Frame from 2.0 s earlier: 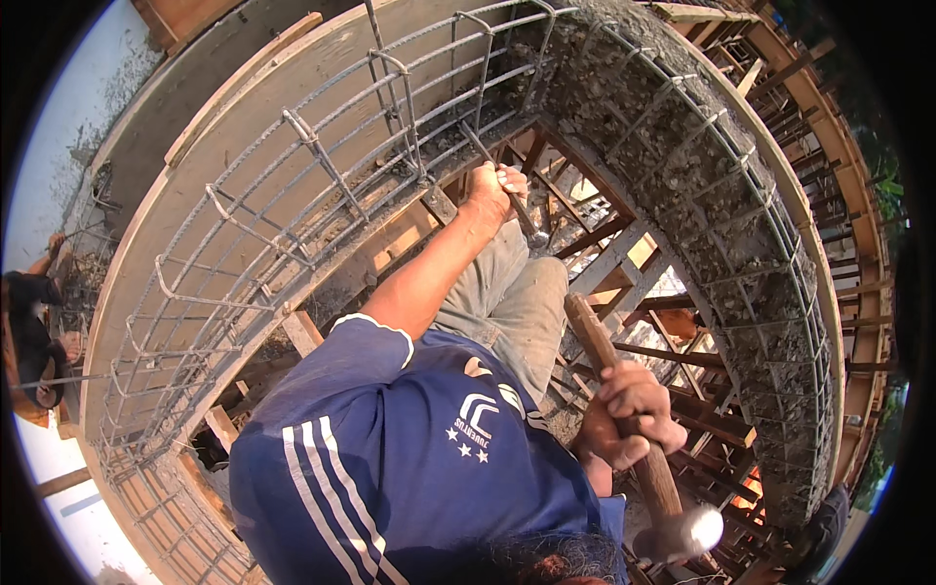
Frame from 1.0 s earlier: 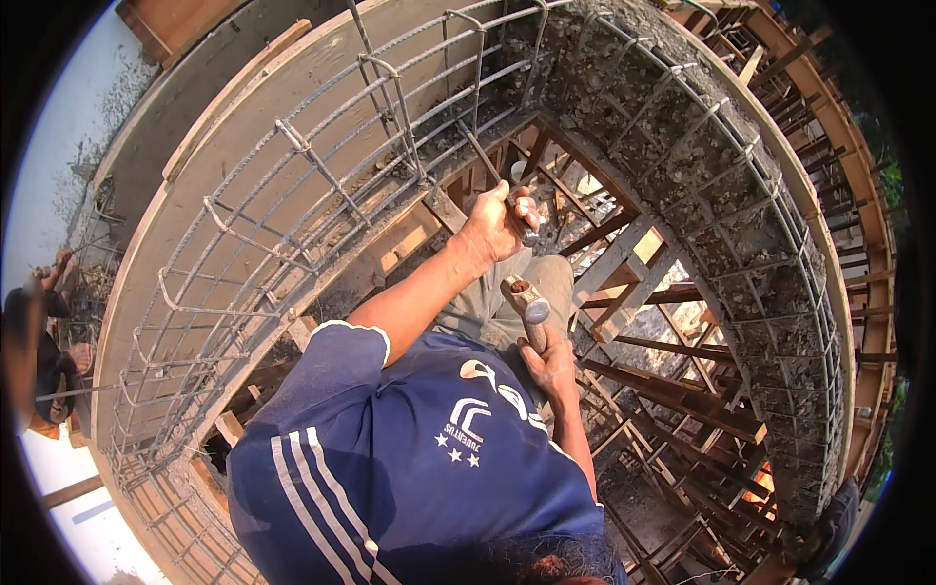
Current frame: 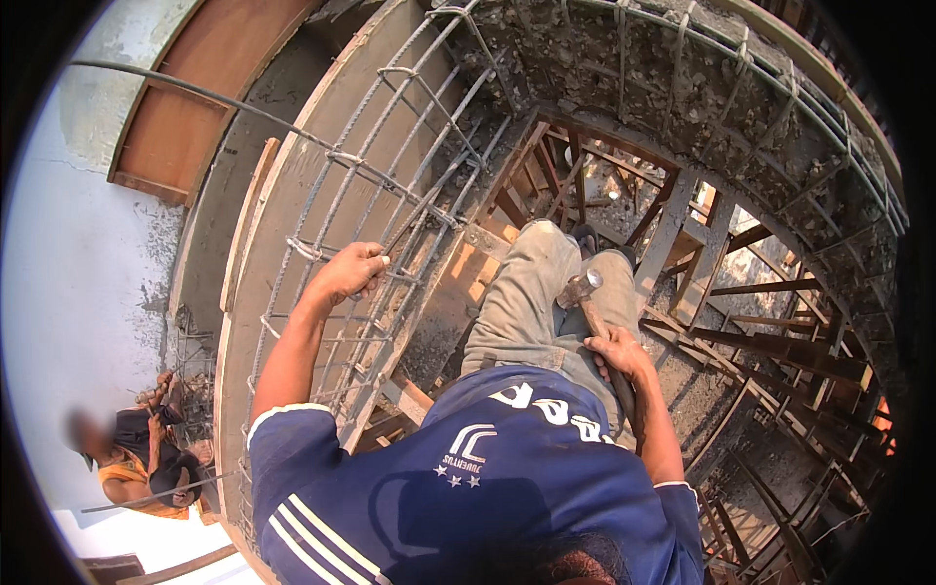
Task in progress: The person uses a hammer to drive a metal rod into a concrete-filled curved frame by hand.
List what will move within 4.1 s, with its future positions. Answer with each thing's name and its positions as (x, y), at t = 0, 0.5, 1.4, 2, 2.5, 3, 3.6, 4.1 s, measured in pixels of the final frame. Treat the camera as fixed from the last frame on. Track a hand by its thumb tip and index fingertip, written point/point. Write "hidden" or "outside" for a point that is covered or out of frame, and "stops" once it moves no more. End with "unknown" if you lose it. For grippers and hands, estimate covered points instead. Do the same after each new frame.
metal rod (chisel): (405, 227) (411, 225) (451, 252) (424, 237) (443, 301) (455, 286) (479, 270) (492, 259)
left hand: (389, 262)/(391, 266) (387, 269)/(390, 241) (445, 309)/(435, 282) (409, 275)/(411, 248) (443, 372)/(443, 357) (448, 351)/(459, 356) (482, 283)/(494, 301) (495, 272)/(511, 291)

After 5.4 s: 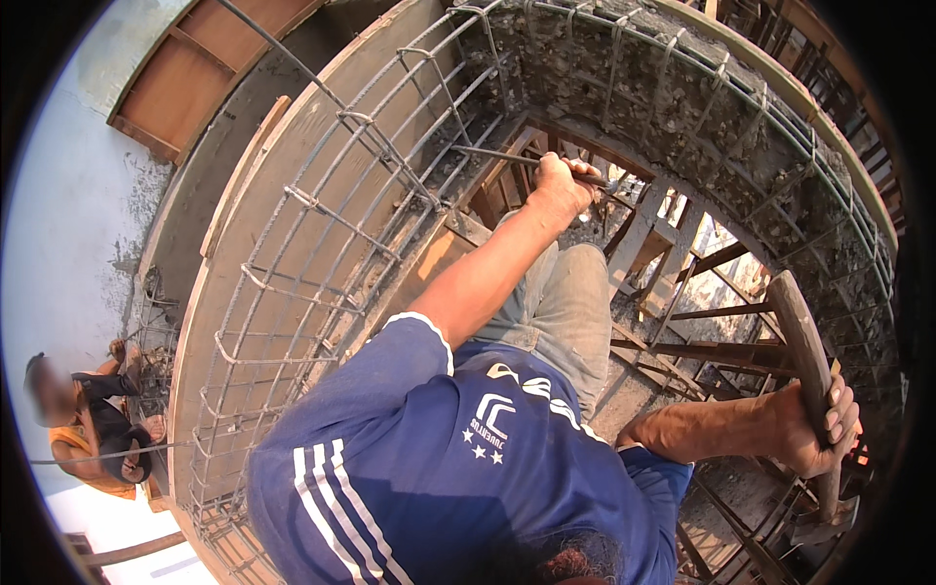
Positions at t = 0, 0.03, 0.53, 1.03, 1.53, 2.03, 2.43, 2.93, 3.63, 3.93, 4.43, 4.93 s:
hammer with wooden handle: (819, 405) (799, 384) (789, 375) (620, 300) (605, 294) (732, 359) (588, 299) (595, 290) (621, 290) (611, 297) stops
metal rod (chisel): (538, 165) (542, 165) (533, 169) (479, 232) (480, 234) (496, 192) (498, 184) (508, 181) (523, 182) (524, 187) (531, 168) (483, 216)
left hand: (550, 154)/(561, 161) (554, 155)/(565, 163) (540, 164)/(555, 169) (480, 234)/(491, 249) (477, 247)/(494, 261) (489, 191)/(506, 199) (501, 182)/(516, 189) (512, 187)/(532, 191) (608, 224)/(577, 212) (613, 242)/(585, 239) (626, 205)/(604, 203) (546, 289)/(530, 288)
right hand: (837, 406)/(819, 420) (819, 378)/(803, 392) (796, 347)/(795, 359) (599, 305)/(603, 308) (589, 304)/(592, 304) (698, 333)/(710, 333) (578, 307)/(581, 301) (590, 304)/(594, 291) (605, 297)/(607, 294) (598, 303)/(599, 301) stops

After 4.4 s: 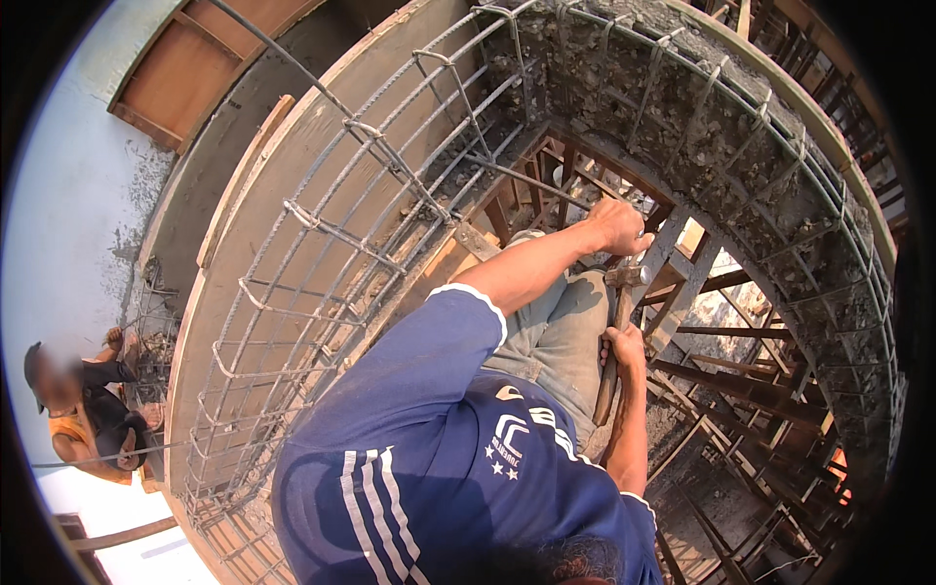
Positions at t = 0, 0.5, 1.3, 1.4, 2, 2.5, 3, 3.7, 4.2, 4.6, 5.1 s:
hammer with wooden handle: (620, 325) (619, 325) (621, 322) (621, 324) (625, 326) (626, 331) (624, 333) (585, 359) (582, 353) (585, 353) (576, 356)
metal rod (chisel): (553, 190) (498, 241) (438, 269) (443, 275) (480, 261) (470, 263) (452, 288) (515, 294) (512, 297) (520, 306) (503, 283)
left hand: (647, 241)/(624, 234) (556, 323)/(540, 319) (428, 296)/(431, 285) (434, 297)/(441, 288) (480, 270)/(498, 271) (471, 272)/(486, 283) (452, 290)/(464, 304) (535, 266)/(509, 275) (452, 158)/(440, 169) (490, 188)/(468, 185) (513, 277)/(496, 285)
right hand: (606, 330)/(607, 334) (607, 327)/(609, 331) (608, 327)/(609, 332) (608, 327)/(609, 332) (613, 326)/(614, 330) (613, 334)/(614, 338) (613, 330)/(614, 334) (572, 369)/(573, 359) (568, 368)/(571, 360) (572, 365)/(572, 358) (563, 370)/(566, 359)

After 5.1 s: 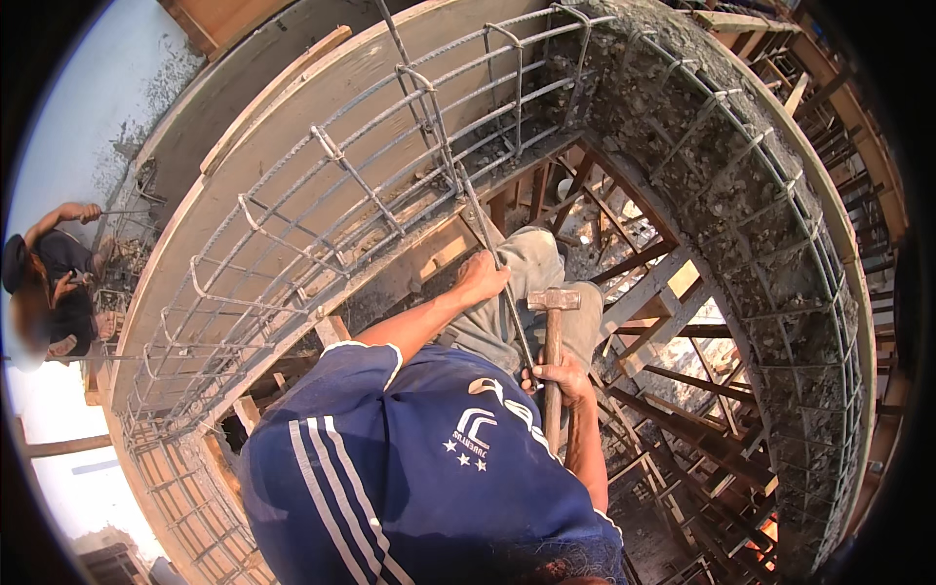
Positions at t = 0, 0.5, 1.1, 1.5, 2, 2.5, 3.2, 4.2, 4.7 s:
hammer with wooden handle: (553, 360) (562, 359) (545, 385) (635, 353) (658, 346) stops
metal rod (chisel): (499, 271) (522, 284) (510, 308) (510, 314) (541, 318) (583, 274) (544, 233) (555, 224) (549, 245)
left hand: (508, 268)/(489, 271) (525, 256)/(529, 272) (513, 272)/(515, 286) (515, 281)/(515, 296) (554, 320)/(549, 328) (561, 102)/(540, 95) (557, 55)/(521, 20) (558, 56)/(521, 30) (560, 59)/(522, 32)
right hand: (537, 370)/(541, 360) (551, 361)/(551, 355) (540, 402)/(548, 366) (628, 355)/(649, 332) (625, 347)/(637, 338) (596, 328)/(600, 319) (552, 244)/(546, 230) (563, 238)/(565, 231) (573, 273)/(574, 260)

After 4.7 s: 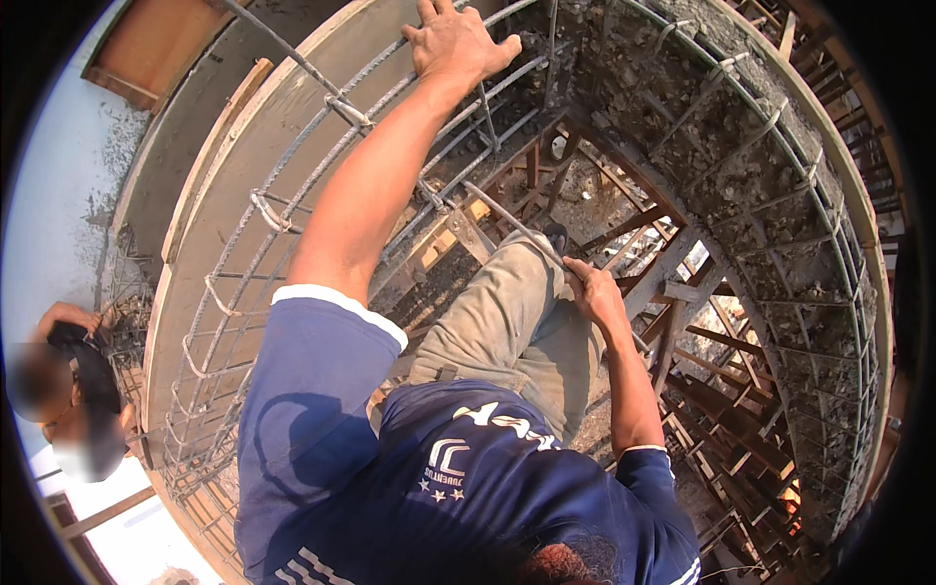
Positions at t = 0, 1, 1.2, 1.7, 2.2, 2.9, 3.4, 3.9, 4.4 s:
metal rod (chisel): (541, 246) (555, 211) (585, 225) (550, 229) (549, 225) (575, 205) (555, 218) (557, 226) (604, 225)
right hand: (572, 274)/(570, 259) (568, 227)/(570, 221) (590, 253)/(593, 249) (565, 247)/(566, 243) (563, 239)/(564, 239) (584, 222)/(584, 225) (558, 219)/(561, 221) (564, 233)/(568, 238) (610, 253)/(612, 255)

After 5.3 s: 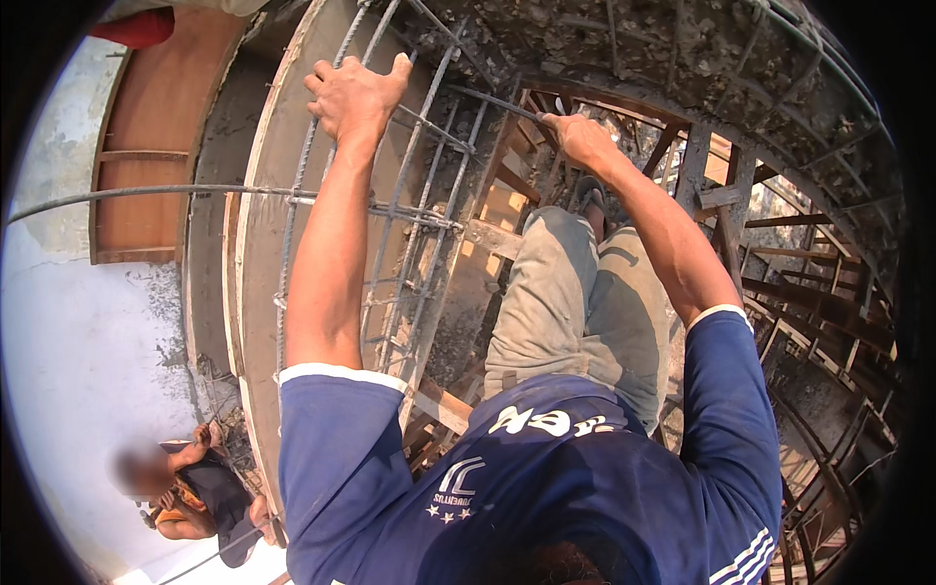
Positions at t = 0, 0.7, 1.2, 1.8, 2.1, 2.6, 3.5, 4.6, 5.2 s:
metal rod (chisel): (535, 118) (514, 119) (518, 137) (554, 203) (562, 189) (566, 208) (560, 188) (564, 204) (558, 194)
right hand: (563, 133)/(539, 118) (546, 122)/(531, 118) (558, 139)/(531, 126) (551, 208)/(566, 205) (563, 194)/(574, 193) (580, 213)/(595, 214) (575, 191)/(595, 203) (585, 202)/(603, 205) (562, 193)/(584, 205)

